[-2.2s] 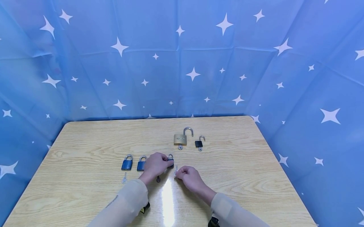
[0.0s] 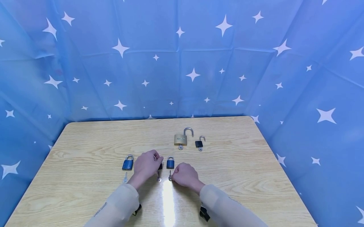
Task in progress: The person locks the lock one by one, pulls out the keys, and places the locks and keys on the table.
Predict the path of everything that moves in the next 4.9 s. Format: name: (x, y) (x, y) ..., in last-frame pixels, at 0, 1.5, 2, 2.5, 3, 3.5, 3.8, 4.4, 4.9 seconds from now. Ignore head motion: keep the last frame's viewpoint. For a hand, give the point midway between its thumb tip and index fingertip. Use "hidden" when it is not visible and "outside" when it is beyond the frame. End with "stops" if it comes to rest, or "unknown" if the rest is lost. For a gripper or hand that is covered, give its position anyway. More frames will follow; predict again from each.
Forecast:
large brass padlock: (181, 139) (181, 139) (181, 139) (182, 139) (182, 139) (181, 141) (180, 142) (181, 147) (180, 153)
round-headed silver key: (181, 148) (181, 148) (181, 148) (181, 147) (182, 147) (181, 149) (180, 151) (181, 158) (180, 164)
left hand: (165, 160) (173, 154) (179, 145) (184, 141) (185, 143) (183, 144) (182, 145) (182, 151) (183, 155)
right hand: (178, 179) (192, 170) (205, 160) (208, 159) (207, 159) (206, 159) (206, 159) (205, 151) (203, 144)

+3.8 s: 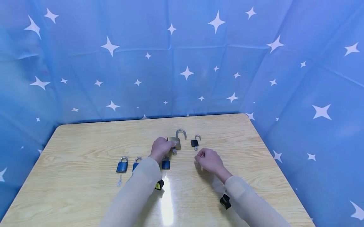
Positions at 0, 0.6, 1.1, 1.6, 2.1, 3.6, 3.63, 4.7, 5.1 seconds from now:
large brass padlock: (175, 143) (175, 148) (175, 153) (175, 155) (175, 156) (174, 159) (174, 159) stops
round-headed silver key: (175, 151) (176, 158) (176, 165) (175, 167) (176, 168) (176, 172) stops
left hand: (177, 145) (177, 151) (178, 155) (178, 157) (179, 157) (181, 162) (180, 162) (183, 162) (185, 159)
right hand: (201, 158) (200, 150) (198, 144) (195, 140) (192, 141) (179, 141) (179, 141) (181, 143) (183, 142)

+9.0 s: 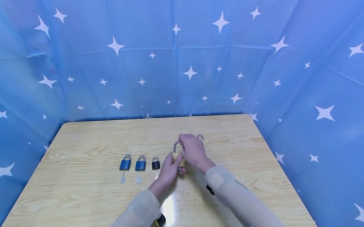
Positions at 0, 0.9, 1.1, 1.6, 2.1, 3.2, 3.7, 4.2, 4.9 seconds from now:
right hand: (186, 145) (186, 144) (186, 143) (196, 148) (192, 170) (185, 165) stops

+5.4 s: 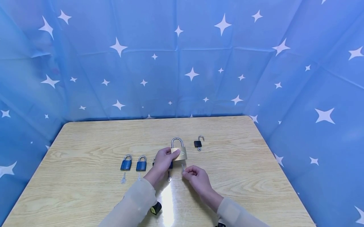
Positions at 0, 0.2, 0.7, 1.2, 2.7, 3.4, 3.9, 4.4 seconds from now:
large brass padlock: (179, 153) (179, 153) (183, 157) (185, 159) stops
round-headed silver key: (183, 170) (182, 172) (184, 175) stops
left hand: (183, 152) (184, 152) (187, 157) (188, 159) (178, 153) (173, 157) stops
right hand: (188, 174) (187, 175) (191, 180) (193, 181) (192, 179) (192, 178) stops

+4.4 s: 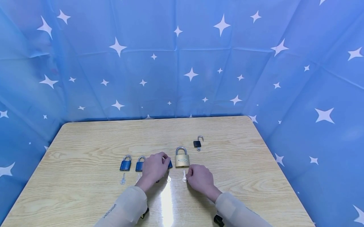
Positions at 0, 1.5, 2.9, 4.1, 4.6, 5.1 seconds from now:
small black padlock with key: (197, 144) (196, 143) (186, 151) (182, 157) stops
left hand: (173, 159) (175, 160) (184, 146) (188, 146) stops
right hand: (194, 177) (202, 146) (190, 153) (186, 159) (187, 160) (186, 162)

